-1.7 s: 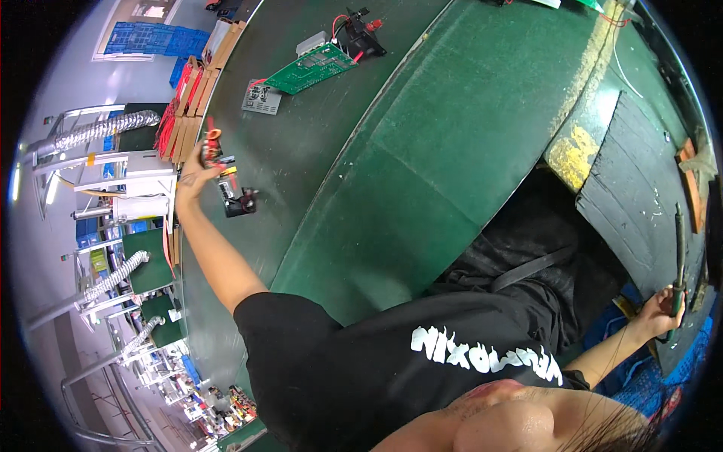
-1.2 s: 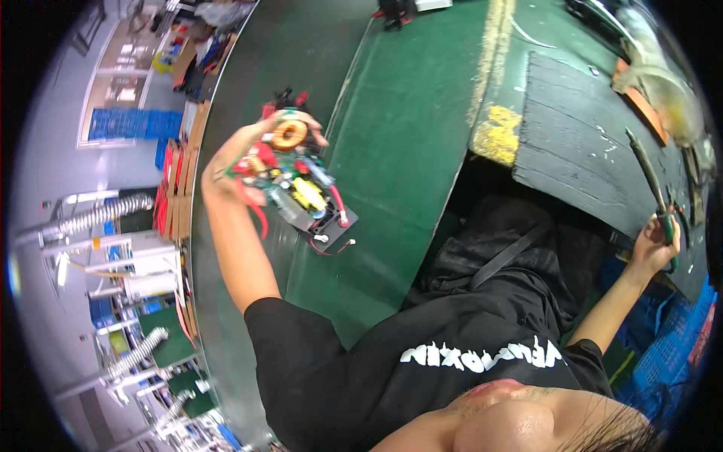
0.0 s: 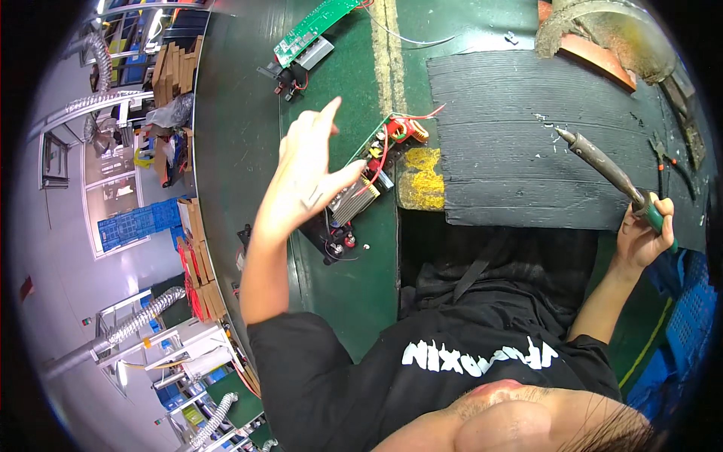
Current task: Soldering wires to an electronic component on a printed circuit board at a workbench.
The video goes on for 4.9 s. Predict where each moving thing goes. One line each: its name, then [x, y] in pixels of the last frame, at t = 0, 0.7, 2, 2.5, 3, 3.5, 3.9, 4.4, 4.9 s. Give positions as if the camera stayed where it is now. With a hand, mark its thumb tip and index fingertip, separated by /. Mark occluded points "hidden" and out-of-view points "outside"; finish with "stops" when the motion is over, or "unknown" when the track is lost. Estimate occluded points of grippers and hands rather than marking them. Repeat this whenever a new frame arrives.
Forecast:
soldering iron with green handle: [624, 186] [619, 186] [613, 182] [613, 183] [616, 181] [622, 171] stops
green circuit board with red wires and fan: [367, 172] [366, 158] [413, 147] stops
black socket panel: hidden hidden hidden [441, 6] [500, 57] [517, 87] [487, 77] [517, 61] [516, 63]
silver solder wire: [390, 32] [390, 32] [390, 32] [390, 32] [390, 32] [390, 32] [390, 32] [390, 32] [339, 10]
left hand: [361, 164]/[341, 106] [345, 196]/[330, 153] outside [401, 9]/outside [481, 86]/[496, 61] [501, 90]/[521, 76] [456, 63]/[459, 53] [495, 35]/[504, 21] [414, 50]/[418, 41]

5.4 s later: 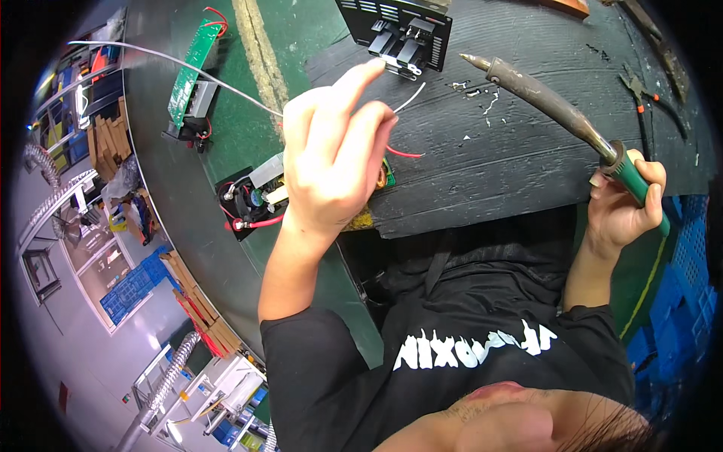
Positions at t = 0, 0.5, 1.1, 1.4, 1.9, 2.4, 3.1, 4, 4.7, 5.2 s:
soldering iron with green handle: [587, 133] [564, 148] [557, 138] [556, 138] [557, 137] [557, 136] [563, 128] [562, 129] [576, 117] [582, 93]
silver solder wire: [243, 95] [258, 86] [266, 98] [265, 99] [264, 98] [264, 98] [255, 89] [257, 89] [234, 100] [255, 59]
left hand: [377, 120]/[376, 109] [377, 111]/[374, 100] [372, 105]/[372, 100] [370, 105]/[372, 101] unknown
right hand: [659, 194]/[637, 159] [646, 201]/[622, 165] [639, 187]/[615, 152] [637, 187]/[613, 152] [637, 188]/[613, 153] [639, 194]/[614, 153] [643, 186]/[621, 152] [640, 186]/[617, 151] [649, 179]/[625, 144] [651, 158]/[626, 124]

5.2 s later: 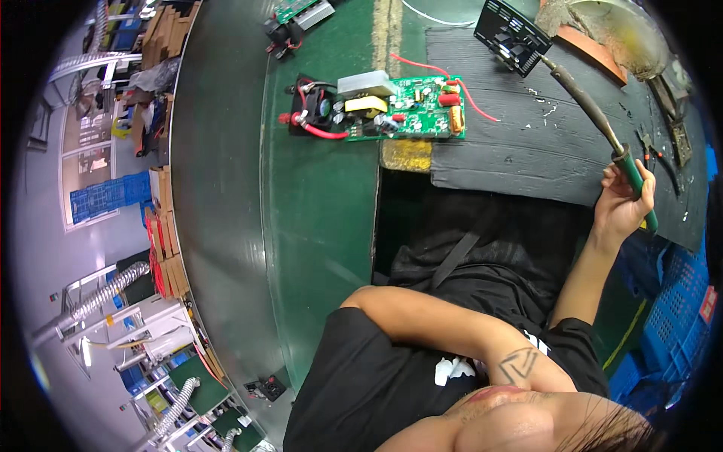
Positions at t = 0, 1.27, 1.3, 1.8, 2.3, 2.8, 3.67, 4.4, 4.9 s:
soldering iron with green handle: [607, 132] [601, 132] [603, 133] [603, 131] [603, 139] [595, 155] [587, 150] stops
green circuit board with red wires and fan: [384, 110] [384, 110] [384, 110] [375, 103] [405, 116] [411, 103] stops
left hand: [532, 434]/[571, 432] [415, 95]/[399, 84] [418, 91]/[401, 81] [446, 60]/[451, 59] [481, 78]/[483, 73] [476, 92]/[478, 78] [491, 83]/[496, 74] stops
right hand: [649, 187]/[634, 160] [646, 184]/[630, 157] [646, 184]/[631, 158] [644, 178]/[628, 154] [646, 188]/[630, 164] [650, 201]/[634, 179] [641, 191]/[625, 168] unknown

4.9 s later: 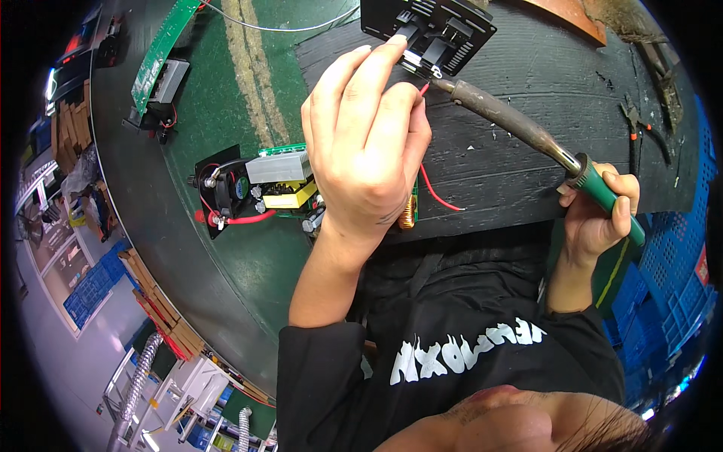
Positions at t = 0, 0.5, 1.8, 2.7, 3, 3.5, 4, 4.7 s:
left hand: [406, 103]/[410, 93] [404, 103]/[408, 94] [404, 104]/[408, 95] [395, 107]/[395, 94] [421, 212]/[434, 191] [435, 137]/[441, 125] [408, 92]/[409, 83] [409, 91]/[409, 82]

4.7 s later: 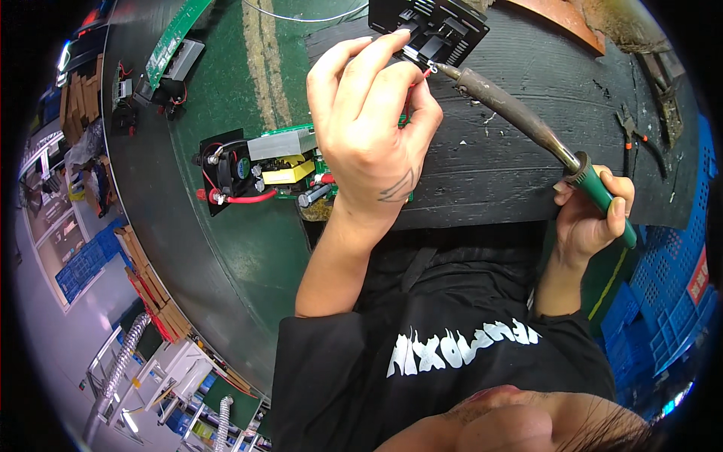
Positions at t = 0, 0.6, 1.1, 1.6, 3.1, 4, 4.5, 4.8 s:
soldering iron with green handle: [556, 146] [557, 146] [557, 144] [558, 145] [566, 146] [567, 144] [572, 144] [567, 140]
left hand: [414, 84]/[414, 74] [416, 85]/[418, 72] [412, 82]/[419, 73] [423, 84]/[422, 71] [424, 85]/[420, 72] [416, 85]/[420, 77] [412, 102]/[396, 76] [392, 105]/[384, 99]

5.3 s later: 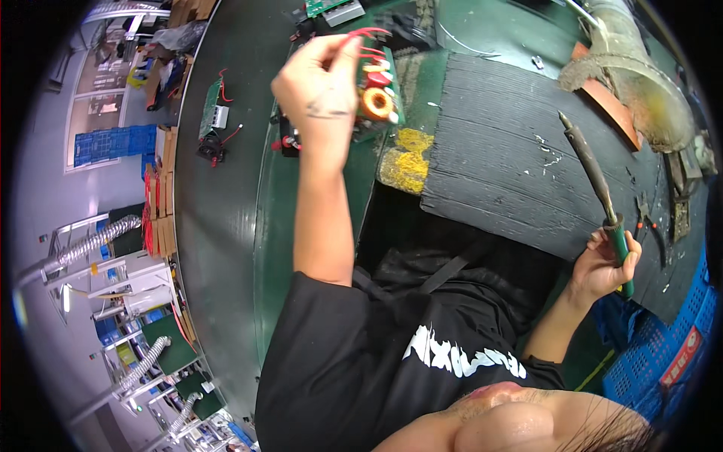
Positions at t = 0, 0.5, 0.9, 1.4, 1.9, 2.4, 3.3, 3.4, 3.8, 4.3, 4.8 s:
soldering iron with green handle: [606, 201] [607, 203] [618, 219] [622, 218] [616, 215] [601, 203] [595, 205] [597, 205] [593, 204] [598, 208] [592, 207]
green circuit board with red wires and fan: [356, 99] [244, 98] [231, 55] [292, 100] stops
black socket panel: [404, 31] [199, 74] [206, 37] [260, 55] stops
green circuit board with red wires and fan: [214, 114] [214, 114] [214, 114] [214, 114] [185, 148] [241, 75] [401, 91] [401, 94] [387, 97] [462, 130] [458, 138]
left hand: [349, 44]/[344, 42] [209, 67]/[205, 71] [210, 46]/[207, 49] [215, 134]/[191, 136] [201, 153]/[185, 144] [285, 96]/[206, 73] [403, 143]/[393, 100] [405, 126]/[378, 70] [381, 120]/[367, 98] [437, 126]/[438, 107] outside
right hand: [634, 260]/[626, 231] [636, 257]/[627, 233] [641, 264]/[632, 245] [645, 264]/[635, 246] [640, 261]/[633, 240] [633, 254]/[624, 229] [632, 255]/[621, 232] [632, 256]/[623, 233] [631, 256]/[619, 232] [635, 260]/[623, 238] [626, 247]/[613, 231]

